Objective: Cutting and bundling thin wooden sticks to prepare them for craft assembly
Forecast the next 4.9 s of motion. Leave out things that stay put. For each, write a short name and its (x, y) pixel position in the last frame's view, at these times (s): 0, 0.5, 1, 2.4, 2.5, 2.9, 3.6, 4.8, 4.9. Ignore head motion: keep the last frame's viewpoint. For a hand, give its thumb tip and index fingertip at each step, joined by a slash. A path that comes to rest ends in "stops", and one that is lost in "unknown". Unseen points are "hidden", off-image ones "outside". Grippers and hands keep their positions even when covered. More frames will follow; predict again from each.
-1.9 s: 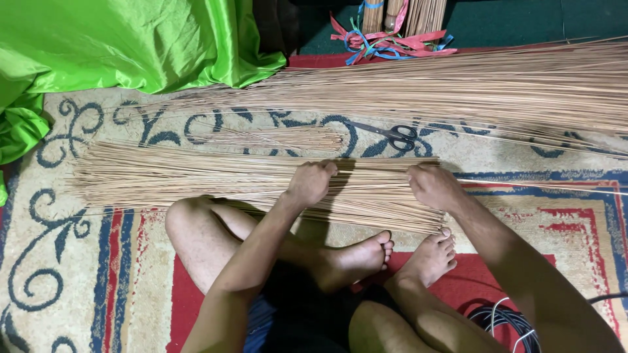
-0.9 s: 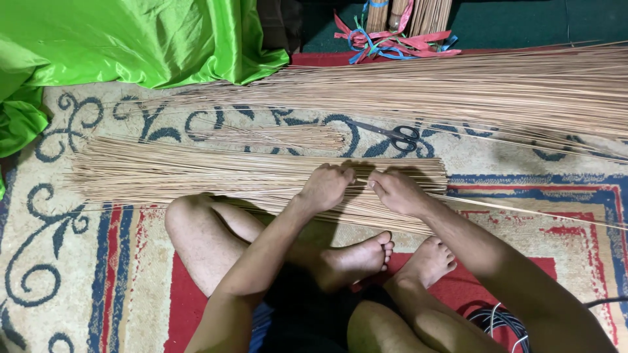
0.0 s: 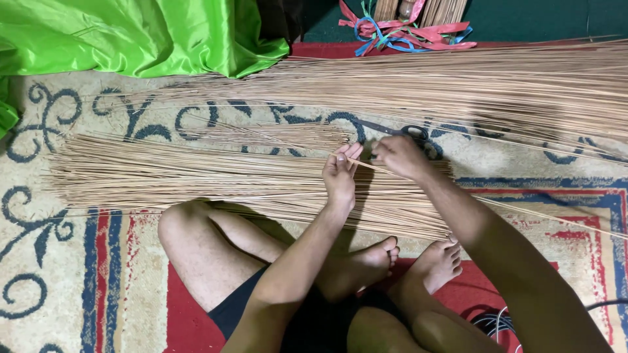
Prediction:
black-handled scissors: (396, 133) (395, 139) (380, 140) (354, 149) (353, 148) (350, 147) (393, 137) stops
pair of thin wooden sticks: (417, 180) (405, 177) (393, 174) (396, 178) (396, 178) (393, 172) (416, 186) (469, 194) (467, 191)
left hand: (339, 156)/(346, 147) (332, 156)/(335, 147) (336, 154)/(340, 144) (339, 158)/(345, 152) (338, 158)/(343, 152) (338, 156)/(342, 150) (328, 160)/(334, 151) (325, 168)/(325, 167) (307, 170)/(312, 165)
right hand: (375, 151)/(373, 158) (401, 155)/(409, 145) (389, 167)/(398, 142) (358, 158)/(368, 137) (353, 152)/(365, 136) (357, 153)/(365, 136) (404, 145)/(405, 141) (397, 183)/(392, 184) (404, 181)/(401, 183)

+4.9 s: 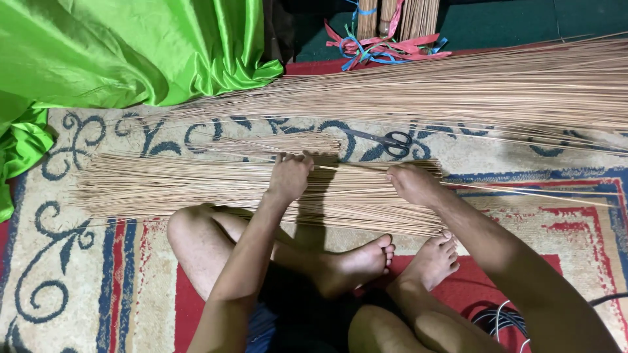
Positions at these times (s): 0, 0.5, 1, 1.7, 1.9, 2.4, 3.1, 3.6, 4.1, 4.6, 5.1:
pair of thin wooden sticks: (451, 184) (414, 179) (362, 169) (290, 179) (274, 180) (276, 190) hidden hidden hidden hidden hidden
pair of thin wooden sticks: hidden hidden hidden hidden hidden hidden hidden hidden hidden (315, 116) (314, 137)
left hand: (301, 175)/(306, 171) (323, 183)/(332, 178) (348, 186)/(355, 179) (340, 190)/(346, 184) (324, 187)/(332, 183) (332, 193)/(340, 190) (325, 175)/(325, 171) (302, 141)/(297, 130) (294, 133)/(292, 128) (286, 118)/(286, 118) (293, 141)/(292, 143)
right hand: (392, 179)/(389, 182) (378, 183)/(374, 181) (365, 182)/(366, 183) (380, 184)/(374, 179) (393, 186)/(386, 179) (408, 191)/(403, 186) (409, 193)/(408, 185) (364, 155)/(363, 146) (340, 127)/(342, 120) (333, 123)/(335, 116) (342, 140)/(340, 137)

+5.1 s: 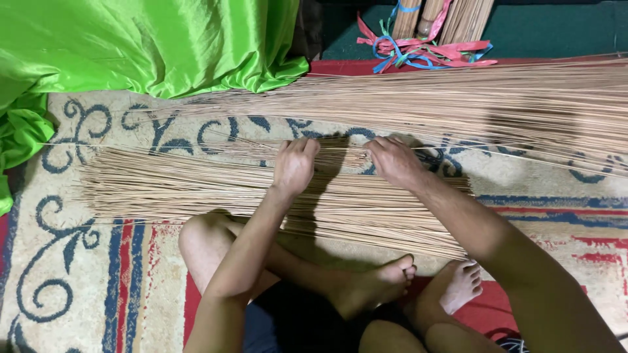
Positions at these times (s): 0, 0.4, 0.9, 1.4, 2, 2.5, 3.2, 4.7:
pair of thin wooden sticks: (339, 148) (336, 185) (312, 189) (275, 193) (268, 204) (264, 198) (278, 200) (283, 193)
left hand: (316, 151)/(315, 153) (372, 191)/(367, 190) (348, 192)/(346, 192) (356, 197)/(355, 198) (376, 208)/(377, 207) (373, 200)/(376, 200) (388, 206)/(386, 206) (379, 185)/(380, 187)
right hand: (370, 154)/(367, 149) (392, 189)/(391, 186) (428, 196)/(430, 196) (418, 203)/(418, 201) (405, 208)/(404, 206) (441, 205)/(436, 203) (468, 209)/(468, 209) (482, 168)/(490, 154)

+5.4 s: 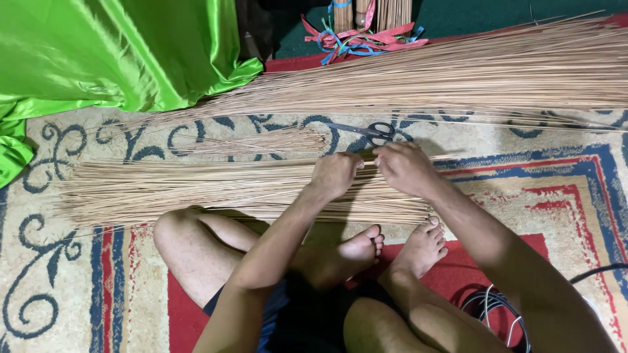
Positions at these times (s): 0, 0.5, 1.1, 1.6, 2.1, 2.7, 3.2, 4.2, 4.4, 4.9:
pair of thin wooden sticks: (260, 171) (273, 161) (316, 162) (359, 165) (387, 168) (392, 168) (383, 164) (393, 177) (387, 168) (382, 167)
left hand: (355, 167)/(357, 172) (326, 170)/(330, 167) (324, 172)/(326, 169) (339, 174)/(342, 172) (342, 178)/(343, 173) (336, 179)/(338, 176) (323, 177)/(326, 174) (325, 179)/(331, 178) (297, 168)/(301, 166) (319, 155)/(317, 142)
right hand: (380, 161)/(374, 156) (400, 168)/(398, 170) (399, 168)/(395, 167) (377, 172)/(373, 171) (370, 173)/(367, 172) (369, 175)/(367, 174) (392, 169)/(390, 170) (352, 179)/(354, 183) (360, 168)/(360, 174) (330, 161)/(332, 168)

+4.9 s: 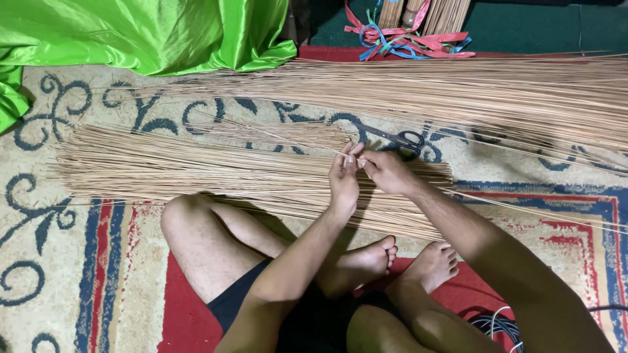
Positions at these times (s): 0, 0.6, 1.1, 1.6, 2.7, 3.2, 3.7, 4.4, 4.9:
black-handled scissors: (395, 139) (395, 139) (401, 136) (362, 138) (353, 141) (361, 127) (397, 136) stops
pair of thin wooden sticks: (417, 179) (410, 172) (404, 168) (396, 169) (395, 168) (396, 167) (412, 171) (464, 182) (475, 191)
left hand: (351, 157)/(352, 142) (341, 158)/(341, 148) (337, 152)/(340, 147) (339, 152)/(343, 147) (340, 153)/(345, 149) (338, 153)/(342, 146) (332, 155)/(335, 148) (345, 164)/(346, 164) (333, 170)/(341, 167)
right hand: (362, 164)/(362, 173) (403, 152)/(410, 141) (411, 151)/(416, 139) (378, 153)/(385, 138) (359, 152)/(371, 131) (375, 139)/(382, 124) (410, 143)/(412, 139) (388, 165)/(384, 168) (401, 178)/(397, 178)

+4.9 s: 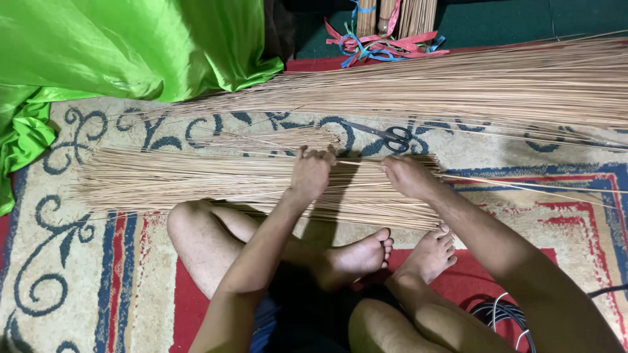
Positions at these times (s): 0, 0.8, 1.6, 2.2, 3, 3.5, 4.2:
pair of thin wooden sticks: (456, 176) (414, 167) (349, 166) (274, 179) hidden hidden hidden
left hand: (321, 169)/(329, 166) (313, 174)/(316, 169) (326, 175)/(324, 172) (317, 181)/(325, 181) (333, 185)/(328, 180) (286, 132)/(277, 125) (289, 146)/(283, 138)
right hand: (386, 171)/(382, 172) (403, 173)/(400, 171) (401, 171)/(398, 169) (400, 181)/(399, 180) (407, 187)/(408, 181) (370, 162)/(371, 154) (371, 123)/(372, 121)

